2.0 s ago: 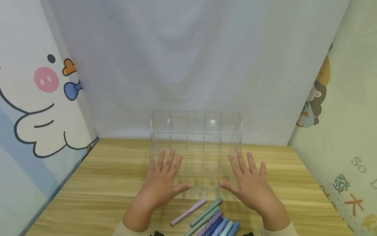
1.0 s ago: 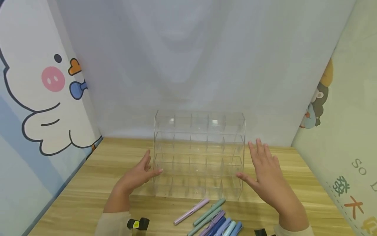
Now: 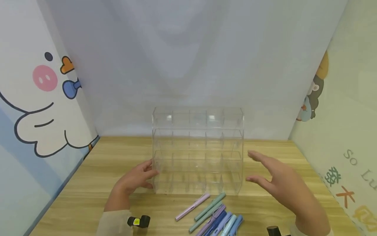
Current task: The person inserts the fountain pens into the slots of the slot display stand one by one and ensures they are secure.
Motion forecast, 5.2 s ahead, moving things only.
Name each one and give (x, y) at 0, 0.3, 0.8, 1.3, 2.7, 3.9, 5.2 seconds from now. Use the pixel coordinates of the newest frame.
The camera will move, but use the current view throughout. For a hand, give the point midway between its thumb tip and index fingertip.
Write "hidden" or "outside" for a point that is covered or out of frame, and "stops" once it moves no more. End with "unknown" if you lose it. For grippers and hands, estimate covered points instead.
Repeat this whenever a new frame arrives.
medium blue fountain pen: (233, 229) (233, 229) (232, 233) (233, 231) (217, 108) (192, 108) (189, 112)
right hand: (241, 163) (231, 201) (233, 216) (236, 218) (218, 92) (197, 96) (197, 99)

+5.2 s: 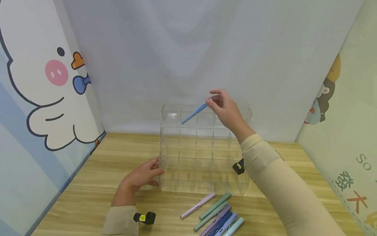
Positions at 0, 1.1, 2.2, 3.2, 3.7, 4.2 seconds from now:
pale aqua fountain pen: (233, 229) (233, 229) (226, 233) (229, 223) (241, 196) (241, 196)
right hand: (206, 98) (238, 155) (236, 214) (236, 202) (242, 178) (237, 171)

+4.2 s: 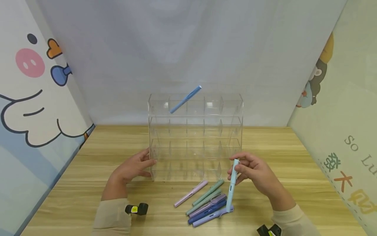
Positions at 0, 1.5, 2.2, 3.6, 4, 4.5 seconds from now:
pale aqua fountain pen: (232, 186) (232, 110) (221, 78) (205, 97) (203, 99) (203, 99)
right hand: (228, 161) (229, 92) (226, 65) (207, 88) (205, 91) (205, 92)

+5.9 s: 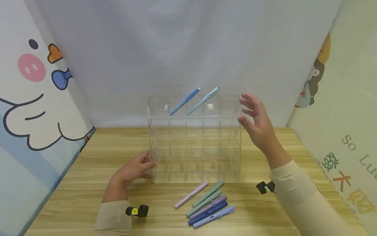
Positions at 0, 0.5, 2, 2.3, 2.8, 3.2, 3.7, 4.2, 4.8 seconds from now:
periwinkle fountain pen: (214, 217) (214, 217) (214, 217) (213, 216) (214, 214) (217, 209) (227, 200) (235, 176) (243, 138)

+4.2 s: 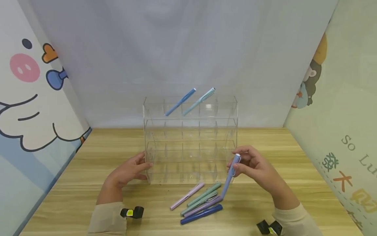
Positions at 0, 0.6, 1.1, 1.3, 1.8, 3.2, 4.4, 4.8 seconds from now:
periwinkle fountain pen: (230, 177) (238, 139) (237, 96) (235, 87) (226, 92) (215, 104) stops
right hand: (230, 158) (242, 123) (240, 82) (240, 74) (230, 80) (222, 92) (253, 74) (245, 122)

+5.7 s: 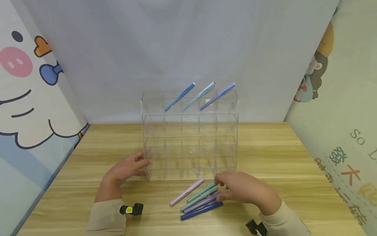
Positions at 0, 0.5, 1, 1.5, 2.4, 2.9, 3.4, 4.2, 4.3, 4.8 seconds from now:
navy blue fountain pen: (201, 211) (201, 213) (200, 212) (202, 207) (208, 178) (216, 157) (212, 124) (190, 111) (188, 113) (183, 119)
right hand: (213, 188) (213, 201) (216, 198) (209, 195) (209, 162) (220, 141) (219, 112) (197, 101) (195, 102) (190, 107)

